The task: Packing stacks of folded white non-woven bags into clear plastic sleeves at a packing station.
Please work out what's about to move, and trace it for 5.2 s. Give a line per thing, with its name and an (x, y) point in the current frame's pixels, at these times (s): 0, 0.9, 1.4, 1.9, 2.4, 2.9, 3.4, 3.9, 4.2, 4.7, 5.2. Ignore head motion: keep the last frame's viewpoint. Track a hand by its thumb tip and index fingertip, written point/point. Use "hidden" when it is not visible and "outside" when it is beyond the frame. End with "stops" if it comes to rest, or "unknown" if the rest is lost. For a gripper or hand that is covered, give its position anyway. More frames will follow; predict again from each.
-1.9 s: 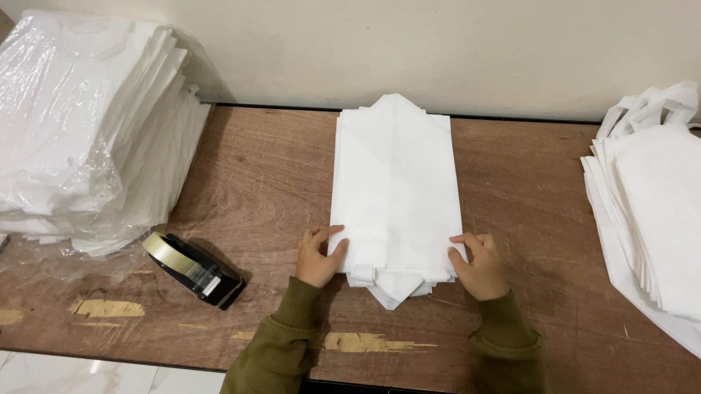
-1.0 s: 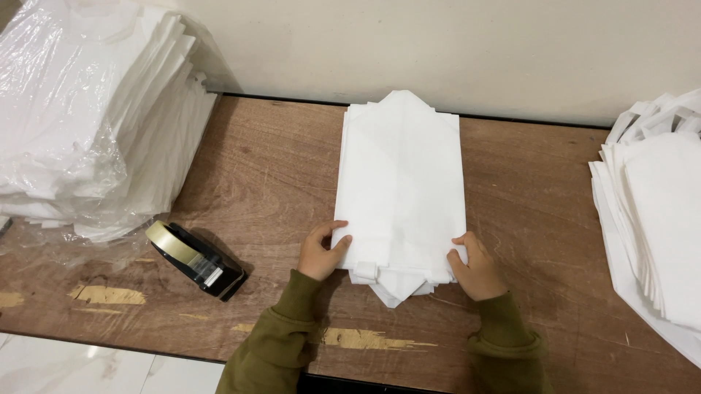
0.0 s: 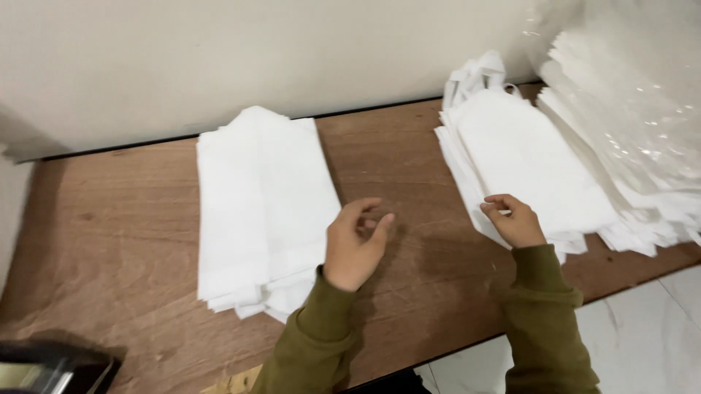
folded white non-woven bag: (528, 162) (518, 166) (521, 165) (536, 161) (532, 151) (434, 99) (271, 137) (273, 197) (272, 196) (272, 201) (273, 203)
left hand: (390, 218)/(380, 201) (517, 222)/(494, 212) (515, 208)/(505, 202) (539, 203)/(509, 176) (509, 176)/(488, 147) (377, 116)/(358, 74) (187, 201)/(146, 154) (208, 269)/(185, 241) (213, 270)/(193, 250) (219, 278)/(212, 257) (217, 279)/(212, 257)
right hand: (486, 207)/(488, 202) (591, 211)/(620, 211) (603, 204)/(613, 208) (625, 195)/(631, 197) (617, 169)/(623, 175) (503, 107)/(518, 108) (325, 167)/(344, 159) (325, 240)/(340, 236) (332, 233)/(343, 234) (332, 246)/(335, 231) (329, 248)/(331, 234)

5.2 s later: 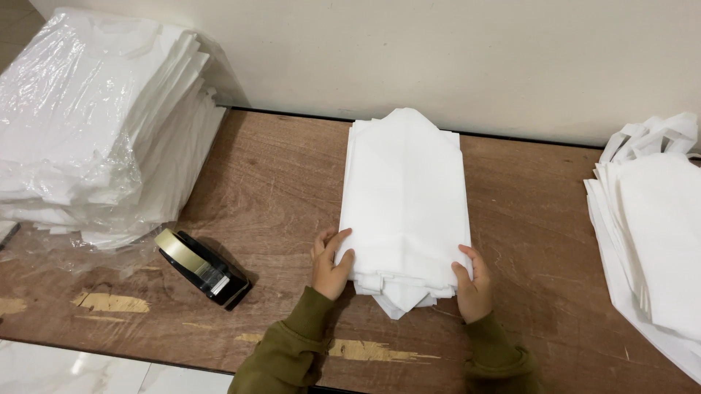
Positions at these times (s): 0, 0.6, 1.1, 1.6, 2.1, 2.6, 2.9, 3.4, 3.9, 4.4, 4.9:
folded white non-woven bag: (668, 236) (668, 236) (668, 236) (668, 236) (668, 236) (689, 254) (692, 254) outside outside (674, 195) (488, 121)
left hand: (351, 251)/(349, 231) (351, 251)/(350, 231) (350, 249)/(348, 230) (443, 265)/(440, 252) (617, 295)/(606, 289) (674, 314)/(637, 297) (663, 310)/(635, 293) (653, 294)/(639, 280) (674, 286)/(653, 268) (618, 204)/(604, 188) (422, 155)/(411, 133)
right hand: (456, 262)/(458, 249) (449, 262)/(455, 251) (454, 259)/(458, 247) (576, 266)/(577, 259) outside outside outside outside outside outside (565, 176)/(576, 173)

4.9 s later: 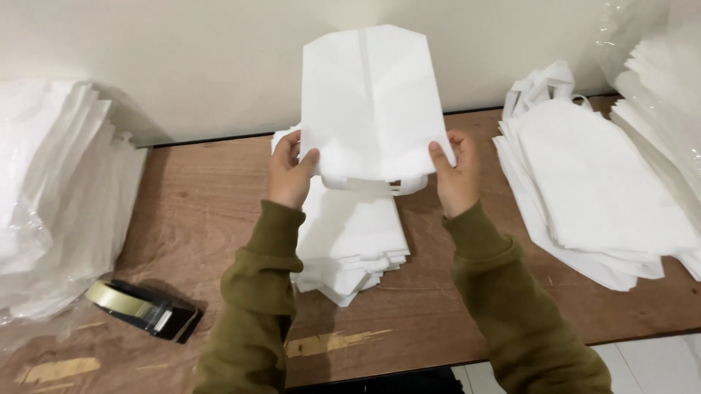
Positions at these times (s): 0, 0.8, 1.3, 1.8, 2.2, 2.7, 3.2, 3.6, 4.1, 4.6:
folded white non-woven bag: (372, 107) (332, 188) stops
folded white non-woven bag: (600, 177) (600, 177) (600, 177) (600, 177) (600, 177) (600, 177) (600, 177) (600, 177) (600, 177) (581, 181)
left hand: (314, 151)/(302, 133) (281, 245)/(268, 226) (287, 251)/(286, 231) (285, 250)/(284, 229) (284, 251)/(284, 229) (284, 251)/(284, 229) (283, 247)/(281, 226) (354, 231)/(323, 200) (537, 223)/(529, 219) (579, 231)/(548, 230)
right hand: (435, 141)/(445, 136) (384, 230)/(397, 220) (389, 243)/(378, 223) (386, 242)/(375, 222) (386, 242)/(375, 223) (387, 242)/(377, 223) (386, 237)/(380, 217) (488, 219)/(484, 212) (659, 238)/(677, 235) (677, 238)/(694, 246)

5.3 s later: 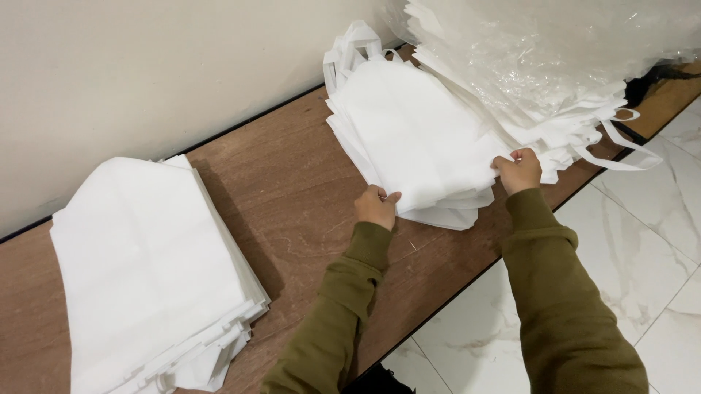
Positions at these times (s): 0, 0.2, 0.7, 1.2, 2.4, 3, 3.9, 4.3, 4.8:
folded white non-woven bag: (416, 138) (415, 138) (416, 139) (407, 114) (126, 236) (167, 253) (169, 253) (169, 255) (164, 257)
left hand: (398, 194)/(385, 199) (390, 192)/(381, 195) (389, 191)/(364, 173) (365, 184)/(349, 154) (33, 387)/outside (106, 378)/(76, 352) (103, 377)/(81, 355) stops
right hand: (498, 166)/(510, 161) (490, 163)/(500, 157) (479, 151)/(486, 149) (479, 124)/(483, 117) (188, 272)/(199, 255) (226, 288)/(222, 257) (228, 286)/(218, 267) stops

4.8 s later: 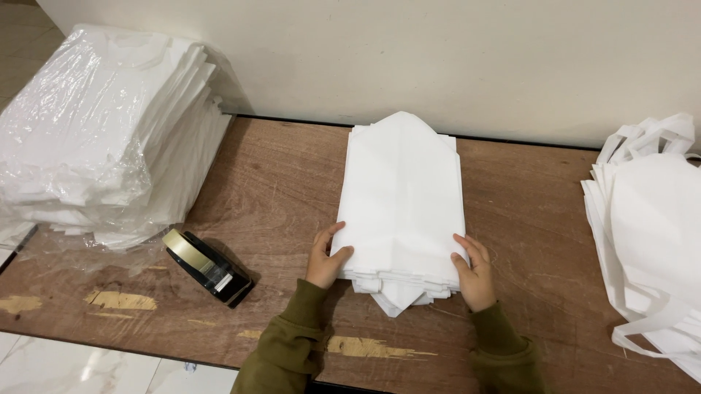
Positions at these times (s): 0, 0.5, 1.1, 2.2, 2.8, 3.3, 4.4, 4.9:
folded white non-woven bag: (664, 235) (664, 235) (664, 235) (687, 245) (680, 257) (686, 257) (694, 207) (594, 134)
left hand: (351, 249)/(344, 224) (353, 242)/(343, 220) (562, 237)/(556, 213) (643, 262)/(624, 277) (622, 290)/(600, 277) (626, 287)/(610, 277) (659, 235)/(637, 211) (551, 179)/(538, 155)
right hand: (456, 254)/(455, 235) (475, 244)/(467, 233) outside outside outside outside outside (700, 224)/outside

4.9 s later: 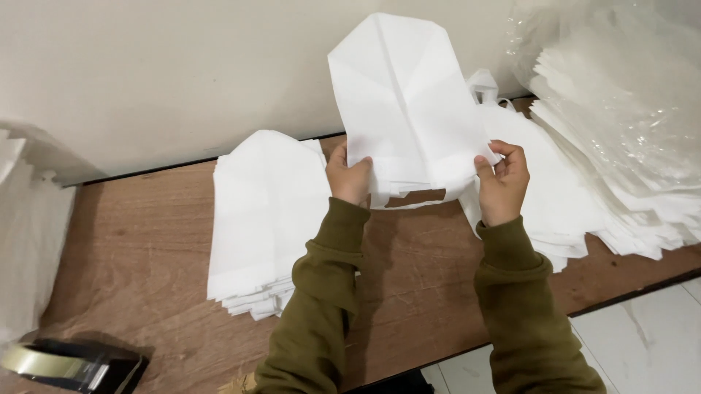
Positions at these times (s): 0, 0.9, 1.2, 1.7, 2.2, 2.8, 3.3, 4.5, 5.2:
folded white non-woven bag: (407, 107) (238, 157) (251, 200) (258, 217) (247, 215) (248, 217) (246, 219) (264, 201) (264, 201)
left hand: (369, 158)/(357, 140) (218, 218)/(202, 200) (231, 251)/(215, 231) (234, 272)/(221, 247) (242, 267)/(224, 255) (252, 276)/(231, 263) (251, 276)/(229, 262) (235, 266)/(220, 251) (389, 143)/(384, 151)
right hand: (482, 159)/(493, 148) (330, 209)/(343, 199) (333, 241)/(348, 230) (344, 261)/(357, 240) (306, 253)/(322, 226) (311, 258)/(323, 228) (315, 259)/(326, 230) (334, 230)/(345, 216) (607, 143)/(593, 142)

